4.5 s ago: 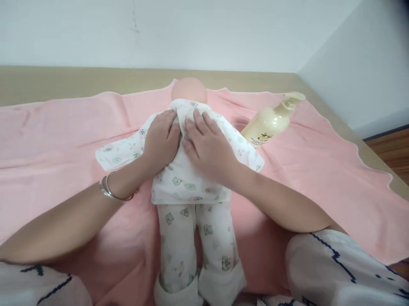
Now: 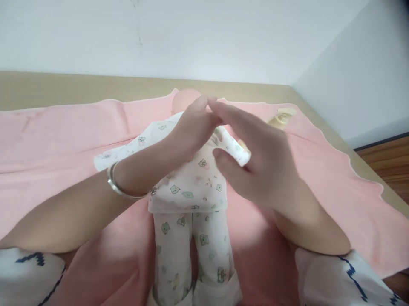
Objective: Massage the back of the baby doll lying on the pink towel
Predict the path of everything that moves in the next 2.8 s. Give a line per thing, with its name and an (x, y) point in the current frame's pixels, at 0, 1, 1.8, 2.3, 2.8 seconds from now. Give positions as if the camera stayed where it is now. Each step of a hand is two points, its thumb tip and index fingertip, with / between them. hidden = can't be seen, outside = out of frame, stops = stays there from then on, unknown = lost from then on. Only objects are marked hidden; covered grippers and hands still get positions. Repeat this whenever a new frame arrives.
right hand: (224, 151)/(195, 114) (263, 69)/(247, 111) (245, 91)/(253, 120) unknown

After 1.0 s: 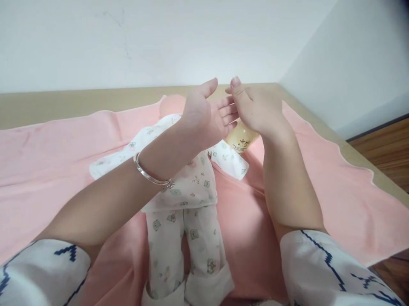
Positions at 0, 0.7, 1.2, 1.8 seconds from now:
left hand: (216, 81)/(247, 104) (141, 91)/(178, 93) (137, 100)/(170, 100) (87, 139)/(147, 61)
right hand: (230, 72)/(227, 110) (221, 92)/(233, 118) unknown

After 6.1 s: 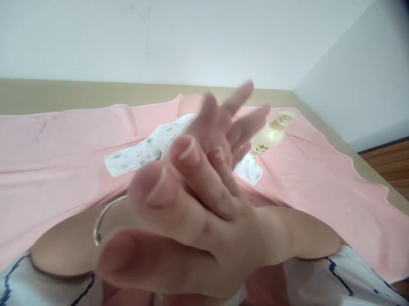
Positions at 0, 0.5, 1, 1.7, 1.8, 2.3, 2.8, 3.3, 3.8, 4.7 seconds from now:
baby doll in white patterned pajamas: (173, 140) (173, 140) (191, 183) (196, 182) (197, 182) (197, 181) (197, 180) (194, 180) (196, 180) (193, 179)

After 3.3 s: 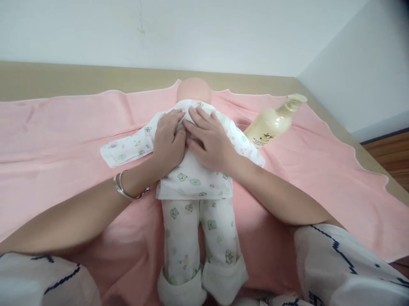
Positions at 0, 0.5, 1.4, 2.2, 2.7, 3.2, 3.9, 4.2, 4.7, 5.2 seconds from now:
left hand: (180, 130)/(189, 116) (181, 130)/(189, 117) (192, 129)/(196, 118) (191, 121)/(194, 118) (196, 138)/(196, 125) unknown
right hand: (189, 141)/(179, 125) (186, 152)/(188, 130) (205, 125)/(202, 109) (197, 131)/(204, 112) (202, 120)/(207, 114) (196, 140)/(197, 122) (199, 129)/(204, 111) (199, 129)/(206, 110) (196, 141)/(200, 122) (197, 126)/(200, 112)

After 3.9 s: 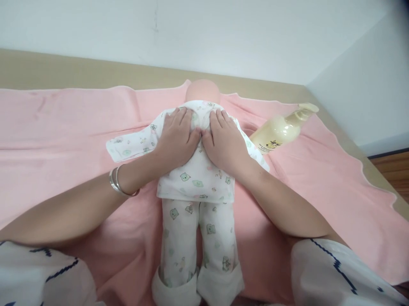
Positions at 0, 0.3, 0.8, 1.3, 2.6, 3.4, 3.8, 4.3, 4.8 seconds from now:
left hand: (198, 127)/(193, 112) (198, 132)/(193, 115) (194, 122)/(189, 122) (198, 133)/(201, 134) (196, 135)/(199, 124) (197, 136)/(205, 120) (188, 125)/(199, 111) (194, 125)/(196, 111) (199, 137)/(199, 117)
right hand: (205, 131)/(211, 113) (205, 131)/(213, 112) (201, 142)/(207, 123) (203, 127)/(207, 113) (203, 129)/(208, 111) (204, 127)/(204, 108) (195, 147)/(193, 123) (200, 132)/(198, 112) (205, 125)/(208, 107)

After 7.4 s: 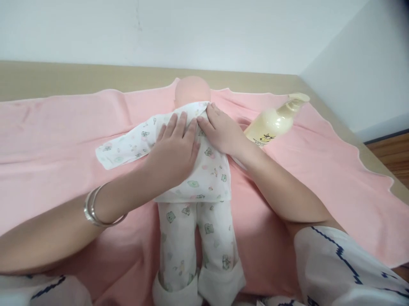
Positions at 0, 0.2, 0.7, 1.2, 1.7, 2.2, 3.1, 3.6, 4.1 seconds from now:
left hand: (196, 142)/(194, 120) (187, 127)/(189, 113) (183, 122)/(188, 111) (185, 124)/(188, 112) (194, 144)/(197, 123) (185, 128)/(185, 114) (182, 125)/(185, 111) (184, 129)/(186, 112) (183, 130)/(192, 115)
right hand: (197, 113)/(202, 104) (194, 128)/(201, 109) (194, 126)/(198, 104) (187, 142)/(193, 115) (198, 122)/(203, 103) (192, 134)/(189, 111) (193, 129)/(188, 111) (193, 130)/(191, 107) (194, 134)/(194, 112)

